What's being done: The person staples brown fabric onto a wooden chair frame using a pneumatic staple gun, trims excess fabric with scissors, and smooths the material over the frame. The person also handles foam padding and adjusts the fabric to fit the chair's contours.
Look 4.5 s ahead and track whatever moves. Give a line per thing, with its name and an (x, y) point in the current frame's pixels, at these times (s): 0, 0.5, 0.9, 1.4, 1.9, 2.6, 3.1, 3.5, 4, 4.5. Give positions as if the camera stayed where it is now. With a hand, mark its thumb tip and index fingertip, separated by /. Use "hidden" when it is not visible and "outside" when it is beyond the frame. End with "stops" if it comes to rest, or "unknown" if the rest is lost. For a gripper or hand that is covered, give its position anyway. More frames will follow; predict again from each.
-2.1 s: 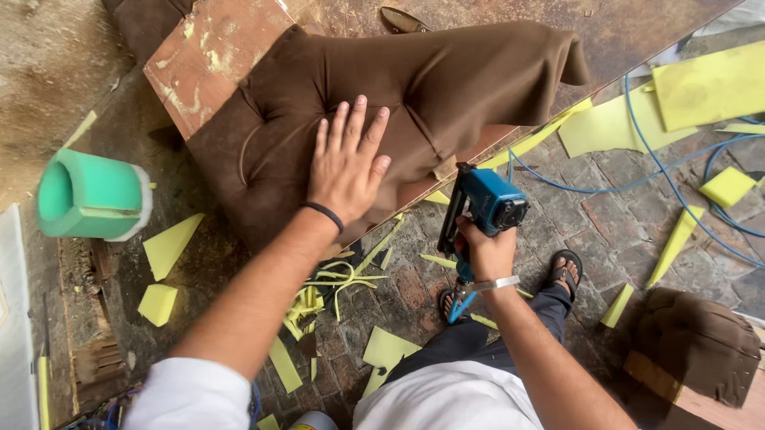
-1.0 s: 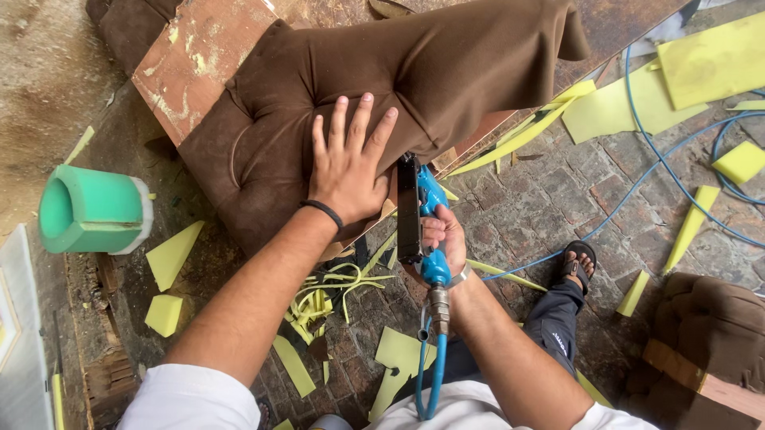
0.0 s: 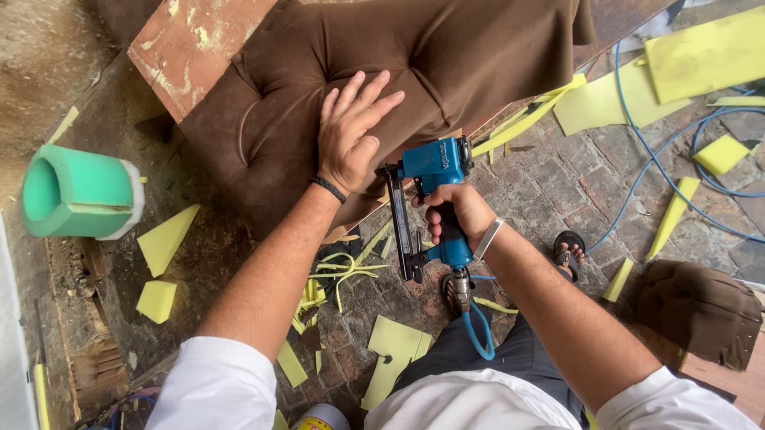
blue pneumatic staple gun: (435, 203) (484, 253) (523, 202) outside outside outside stops
wooden chair frame with brown fabric: (317, 84) (317, 84) (317, 84) outside outside outside stops
left hand: (373, 139)/(400, 96) (389, 109)/(400, 80) (384, 88)/(385, 65) (347, 47)/(335, 38) (360, 20)/(359, 26) (354, 21)/(353, 18) (310, 32)/(306, 12) (313, 12)/(316, 5) outside outside
right hand: (429, 197)/(418, 202) (468, 249)/(476, 256) (509, 210)/(520, 208) outside outside outside outside (341, 22)/(336, 7) outside outside

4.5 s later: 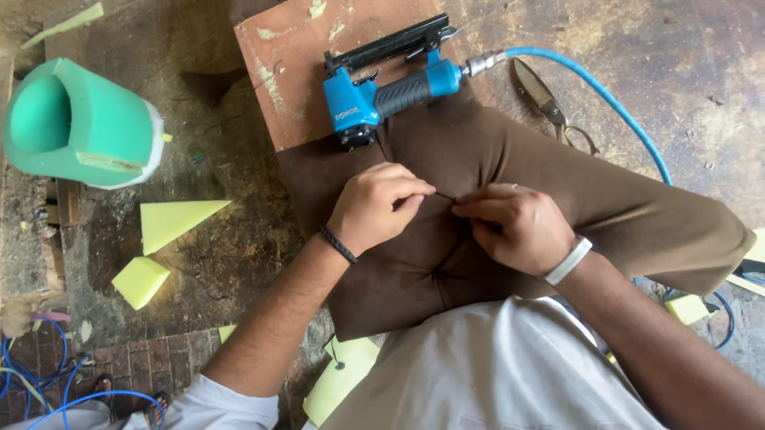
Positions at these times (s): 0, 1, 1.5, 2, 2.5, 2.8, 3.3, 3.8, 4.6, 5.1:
blue pneumatic staple gun: (390, 86) (390, 86) (390, 86) (390, 86) (390, 86) (403, 28) outside (669, 117) outside outside
wooden chair frame with brown fabric: (418, 179) (418, 179) (418, 179) (418, 179) (418, 179) (418, 179) (418, 179) (447, 164) outside outside
left hand: (418, 196)/(428, 193) (524, 216)/(488, 159) (467, 157)/(465, 159) (466, 157)/(464, 158) (456, 180)/(445, 170) (448, 186)/(439, 172) (430, 195)/(427, 179) (668, 257)/(619, 184) unknown
right hand: (480, 229)/(461, 218) (572, 225)/(556, 165) (492, 155)/(473, 135) (476, 111)/(474, 107) (492, 89)/(490, 84) (423, 80)/(395, 19) (596, 38)/outside (655, 156)/(660, 119) outside unknown

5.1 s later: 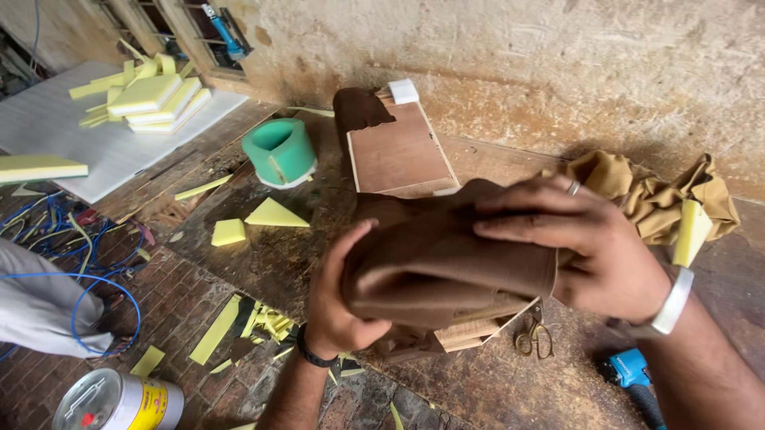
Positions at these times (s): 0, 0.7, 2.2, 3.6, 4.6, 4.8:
blue pneumatic staple gun: (633, 382) (633, 382) (633, 382) (633, 382) (494, 382) (478, 360)
wooden chair frame with brown fabric: (430, 227) (331, 231) (349, 227) (438, 241) (411, 236) (397, 234)
left hand: (394, 303)/(364, 228) (313, 365)/(354, 363) (374, 270)/(333, 223) (429, 301)/(429, 227) (363, 265)/(367, 199) (378, 264)/(388, 196)
right hand: (506, 259)/(483, 233) (514, 334)/(473, 291) (483, 283)/(468, 292) (446, 308)/(445, 308) (472, 417)/(478, 390) (446, 387)/(457, 347)

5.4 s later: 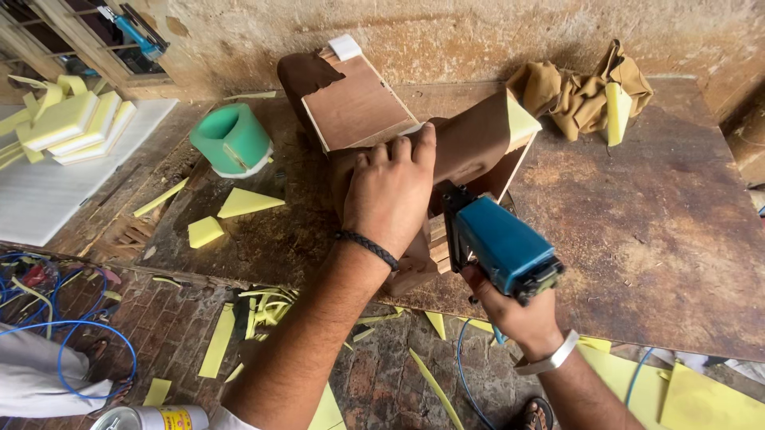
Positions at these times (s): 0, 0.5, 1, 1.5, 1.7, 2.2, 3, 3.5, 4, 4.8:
blue pneumatic staple gun: (497, 246) (495, 284) (481, 291) (469, 286) (469, 286) (469, 286) (503, 278) (501, 341) (430, 288) (415, 308)
wooden chair frame with brown fabric: (412, 161) (386, 173) (387, 176) (378, 169) (367, 175) (366, 169) (395, 157) (387, 158) (364, 164) (353, 172)
left hand: (415, 171)/(421, 120) (336, 175)/(373, 166) (329, 188)/(369, 181) (374, 155)/(413, 148) (409, 198)/(441, 139) (379, 222)/(399, 157) (356, 189)/(330, 156) (366, 187)/(337, 157) (384, 203)/(333, 160) (346, 254)/(297, 244)
right hand: (472, 273)/(483, 243) (490, 304)/(495, 294) (456, 299)/(452, 278) (382, 229)/(424, 181) (380, 237)/(425, 191) (408, 200)/(453, 167) (489, 303)/(493, 269) (497, 369)/(499, 353) (441, 282)/(416, 265) (426, 296)/(402, 293)

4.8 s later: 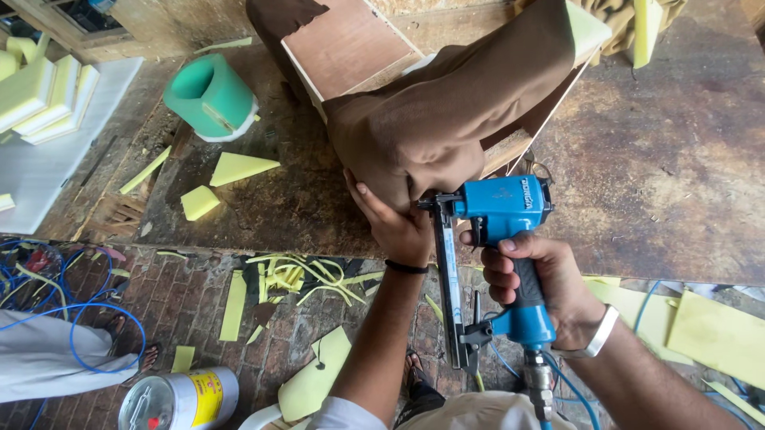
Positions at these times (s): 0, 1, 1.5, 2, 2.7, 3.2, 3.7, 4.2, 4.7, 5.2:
blue pneumatic staple gun: (496, 257) (524, 201) (577, 215) (539, 239) (469, 268) (469, 268) (469, 268) (469, 268) (469, 268) (532, 240)
wooden chair frame with brown fabric: (418, 105) (461, 89) (463, 96) (440, 98) (387, 131) (366, 121) (376, 105) (375, 104) (395, 115) (407, 113)
left hand: (405, 197)/(356, 186) (436, 207)/(406, 149) (432, 197)/(410, 135) (375, 181)/(385, 120) (385, 208)/(390, 134) (396, 177)/(399, 138) (383, 165)/(380, 159) (387, 165)/(378, 166) (410, 172)/(385, 115) (375, 153)/(353, 126)
right hand: (503, 244)/(472, 240) (515, 224)/(522, 229) (557, 231)/(570, 239) (530, 258)/(519, 225) (505, 163)/(505, 154) (471, 201)/(504, 163) (410, 227)/(497, 226) (413, 212)/(410, 214) (402, 180)/(396, 178) (515, 264)/(523, 232)

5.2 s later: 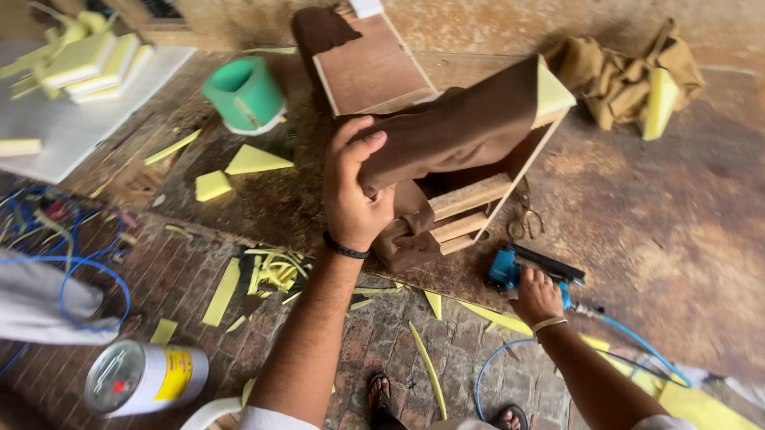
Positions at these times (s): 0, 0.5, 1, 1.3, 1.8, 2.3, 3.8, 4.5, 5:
blue pneumatic staple gun: (532, 275) (494, 285) (415, 266) (424, 263) (462, 249) (578, 298) (610, 280) stops
wooden chair frame with brown fabric: (424, 134) (424, 137) (392, 142) (393, 141) (397, 143) (418, 156) (452, 140) (451, 141) (440, 137)
large brass-handled scissors: (525, 213) (525, 213) (525, 213) (525, 213) (525, 213) (525, 213) (614, 231) (583, 166) (549, 165)
left hand: (392, 165)/(377, 138) (402, 171)/(389, 141) (400, 178)/(369, 143) (380, 180)/(368, 143) (378, 178)/(363, 145) (369, 175)/(340, 147) (475, 203)/(440, 187) (487, 205)/(452, 184) (489, 200)/(463, 187)
right hand: (514, 299)/(525, 269) (476, 315)/(479, 296) (407, 286)/(408, 273) (416, 281)/(427, 247) (448, 270)/(457, 247) (559, 304)/(579, 270) (616, 281)/(621, 281) (649, 204)/(634, 179) (578, 173)/(591, 177)

